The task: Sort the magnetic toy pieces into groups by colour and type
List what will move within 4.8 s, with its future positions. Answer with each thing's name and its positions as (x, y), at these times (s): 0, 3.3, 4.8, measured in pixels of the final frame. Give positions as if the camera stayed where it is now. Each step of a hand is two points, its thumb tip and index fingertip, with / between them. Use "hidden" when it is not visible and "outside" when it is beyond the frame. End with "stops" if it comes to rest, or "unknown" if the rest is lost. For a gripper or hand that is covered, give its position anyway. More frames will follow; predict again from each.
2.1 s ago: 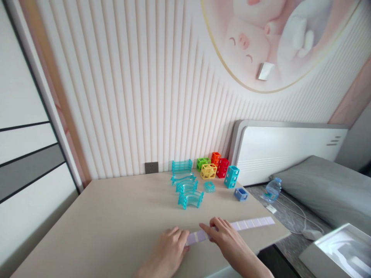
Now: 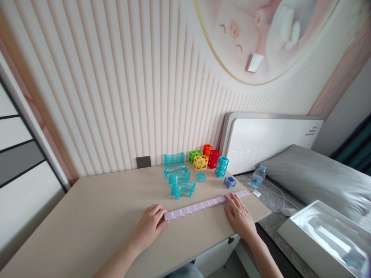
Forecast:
black smartphone: hidden (242, 168) (142, 151)
right hand: (227, 206)/(226, 196) (241, 175)/(255, 159) (142, 154)/(144, 144)

